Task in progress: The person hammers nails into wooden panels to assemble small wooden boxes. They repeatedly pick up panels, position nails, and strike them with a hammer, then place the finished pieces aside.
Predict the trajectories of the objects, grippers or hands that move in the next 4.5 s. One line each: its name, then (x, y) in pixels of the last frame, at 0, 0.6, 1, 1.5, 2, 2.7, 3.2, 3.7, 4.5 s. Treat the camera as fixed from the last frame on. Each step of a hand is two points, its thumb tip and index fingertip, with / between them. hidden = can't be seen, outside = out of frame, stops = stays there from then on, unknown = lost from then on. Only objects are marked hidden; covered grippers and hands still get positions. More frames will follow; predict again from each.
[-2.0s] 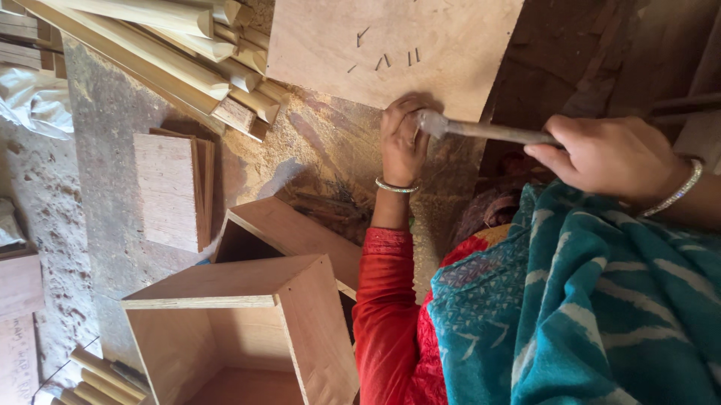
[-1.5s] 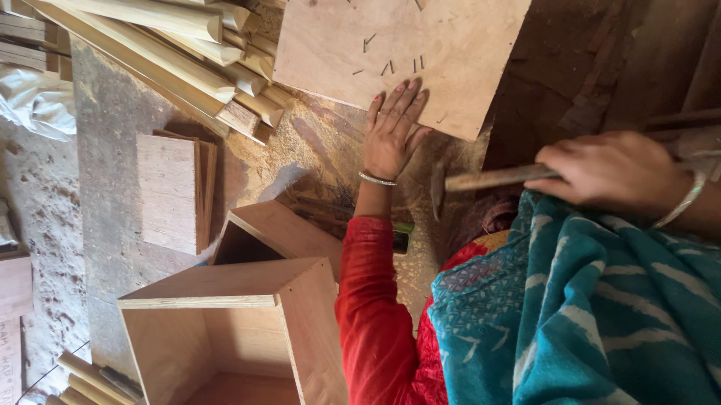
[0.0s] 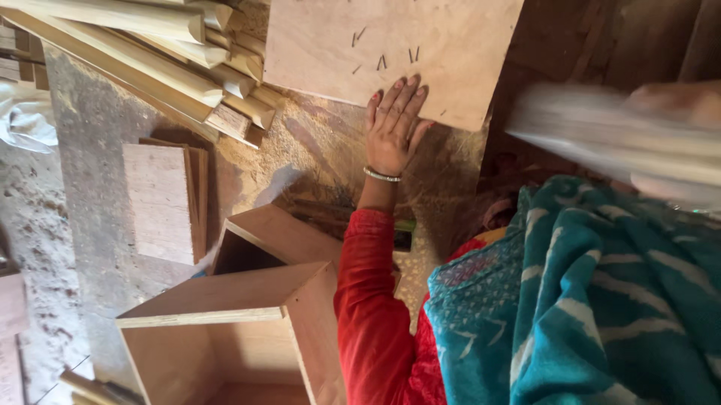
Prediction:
hammer with wooden handle: (620, 129) (527, 131) (536, 118) (530, 114) (534, 112) (437, 95) (454, 124) (489, 137) (454, 91)
left hand: (429, 121)/(420, 90) (428, 123)/(417, 91) (371, 80)/(363, 81) (336, 83)/(329, 73) (357, 94)/(353, 89) (360, 95)/(354, 94) (361, 109)/(345, 84) (369, 109)/(353, 76) (371, 109)/(353, 78)
right hand: (565, 140)/(574, 130) (538, 147)/(570, 147) (552, 139)/(582, 149) (542, 135)/(570, 144) (550, 131)/(578, 146) (448, 113)/(474, 108) (457, 138)/(485, 122) (451, 163)/(468, 138) (449, 117)/(462, 108)

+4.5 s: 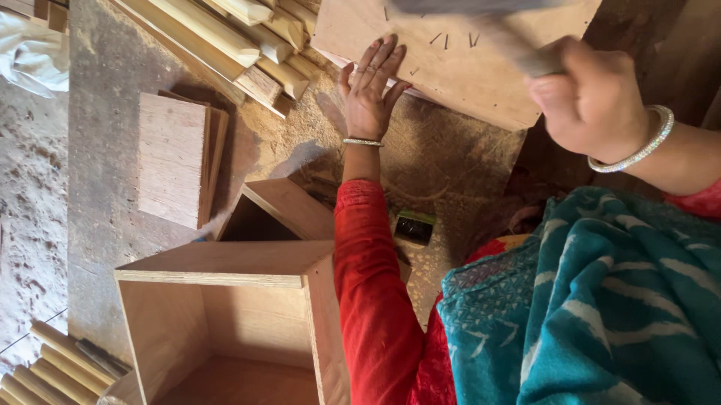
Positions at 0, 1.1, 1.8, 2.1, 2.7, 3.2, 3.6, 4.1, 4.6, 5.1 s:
hammer with wooden handle: (535, 58) (506, 86) (518, 89) (516, 86) (525, 93) (488, 85) (424, 56) (483, 86) (481, 90) (428, 53)
left hand: (412, 88)/(401, 52) (413, 81)/(403, 44) (356, 41)/(353, 38) (331, 60)/(330, 58) (343, 61)/(342, 57) (348, 63)/(345, 60) (355, 65)/(347, 63) (347, 60)/(326, 56) (350, 51)/(361, 74) (346, 58)/(363, 70)
right hand: (530, 84)/(536, 80) (516, 93)/(543, 90) (528, 98)/(549, 106) (530, 97)/(553, 106) (541, 104)/(565, 112) (505, 96)/(535, 107) (432, 69)/(461, 64) (465, 99)/(487, 84) (452, 114)/(476, 90) (438, 66)/(466, 53)

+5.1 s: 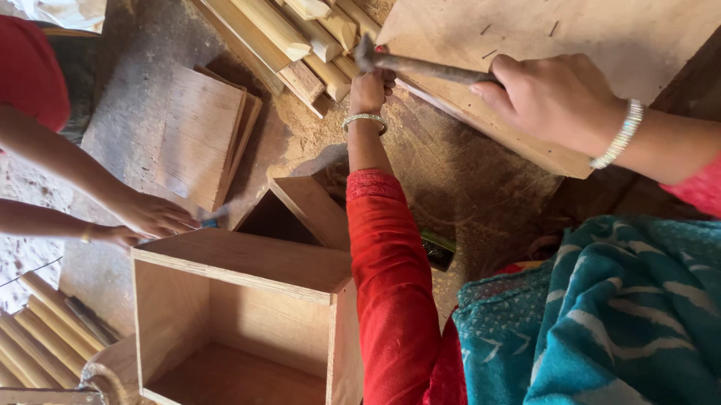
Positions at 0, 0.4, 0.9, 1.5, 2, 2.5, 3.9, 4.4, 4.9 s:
hammer with wooden handle: (467, 77) (471, 57) (472, 75) (455, 66) (463, 124) (470, 159) hidden (462, 169) (462, 169)
small green nail box: (438, 250) (438, 250) (438, 250) (438, 250) (438, 250) (438, 250) (438, 250) (438, 250) (373, 239)
left hand: (377, 60)/(393, 74) (368, 53)/(386, 77) (372, 52)/(390, 76) (368, 61)/(384, 77) (346, 44)/(363, 66) (362, 97)/(379, 107) (416, 105)/(432, 93) (399, 204)/(404, 202) (368, 233)/(377, 220)
right hand: (477, 92)/(507, 81) (477, 75)/(495, 77) (480, 96)/(506, 89) (473, 87)/(499, 83) (477, 143)/(502, 149) (467, 141)/(464, 135) (409, 103)/(421, 115) (450, 53)/(454, 75) (473, 71)/(470, 81)

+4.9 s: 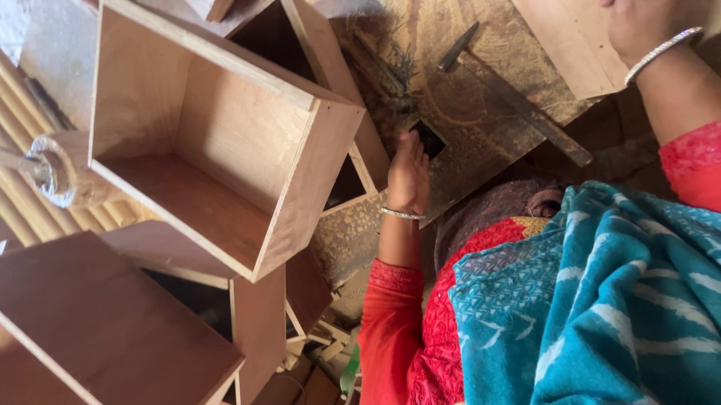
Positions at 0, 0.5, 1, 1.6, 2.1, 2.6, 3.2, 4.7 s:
plywood box: (608, 23) (608, 23) (608, 23) (608, 23) outside outside (574, 1) (164, 293)
small green nail box: (426, 139) (425, 142) (392, 37) (384, 56) stops
left hand: (407, 138)/(417, 131) (446, 157)/(445, 144) (405, 37)/(400, 26) (491, 41)/(450, 29) (635, 140)/(581, 101) (579, 131)/(548, 107) (512, 163)/(497, 141) (413, 288)/(423, 280)

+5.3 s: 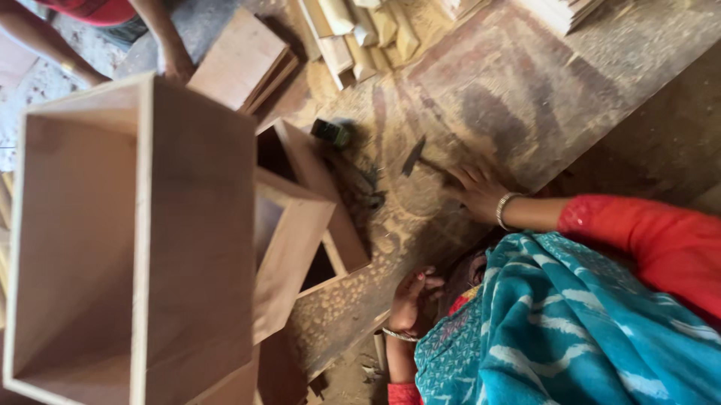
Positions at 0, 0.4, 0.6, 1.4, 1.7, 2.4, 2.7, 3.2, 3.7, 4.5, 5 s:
hammer with wooden handle: (464, 182) (516, 153) (562, 125) (616, 89) (619, 79) (616, 67) (624, 82) (641, 70) (612, 72) stops
plain plywood panel: hidden outside outside outside outside outside outside outside outside (418, 202) (429, 197)
left hand: (421, 274)/(430, 269) (472, 207)/(479, 205) (495, 186)/(499, 182) (451, 52)/(441, 55) (447, 36)/(436, 44) (313, 104)/(307, 103) (399, 62)/(397, 46) outside outside (474, 218)/(477, 178) (468, 208)/(470, 179)
right hand: (460, 207)/(437, 184) (536, 154)/(510, 153) (592, 119)/(563, 125) (610, 78)/(613, 71) (606, 64)/(611, 57) (598, 55)/(606, 51) (616, 67)/(618, 63) (628, 55)/(634, 55) (618, 50)/(624, 51) outside outside

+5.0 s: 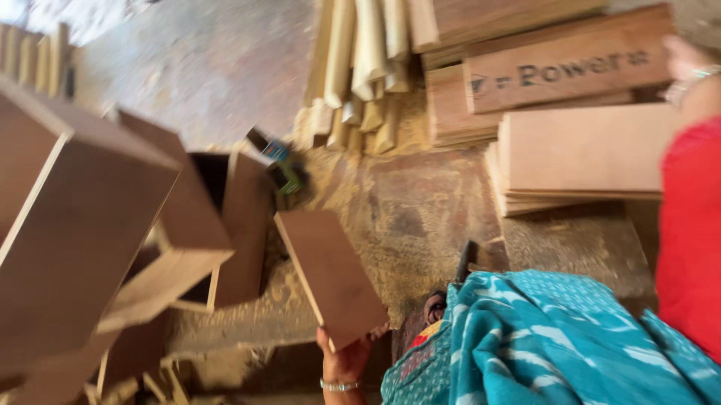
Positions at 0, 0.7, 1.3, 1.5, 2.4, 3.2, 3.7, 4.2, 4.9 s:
hammer with wooden handle: (471, 261) (471, 261) (471, 261) (471, 261) (471, 261) (471, 261) (471, 261) (471, 261) (474, 332)
plain plywood panel: (331, 279) (329, 279) (318, 272) (352, 263) (382, 228) (372, 230) stops
plywood panel printed 'Power': (566, 65) (483, 148) (377, 241) (391, 229) (367, 230) stops
left hand: (315, 327)/(348, 299) (305, 340)/(352, 306) (279, 334)/(335, 301) (303, 305)/(360, 287) (373, 284)/(360, 264) (375, 259)/(364, 254) (304, 226)/(302, 221) (309, 221)/(310, 217) (358, 275)/(358, 273)
right hand: (492, 54)/(495, 44) (525, 161)/(520, 162) (403, 292)/(396, 299) (406, 287)/(398, 295) (410, 271)/(421, 255) (403, 278)/(414, 252) (407, 280)/(415, 256) (416, 297)/(424, 273) (498, 300)/(510, 295)

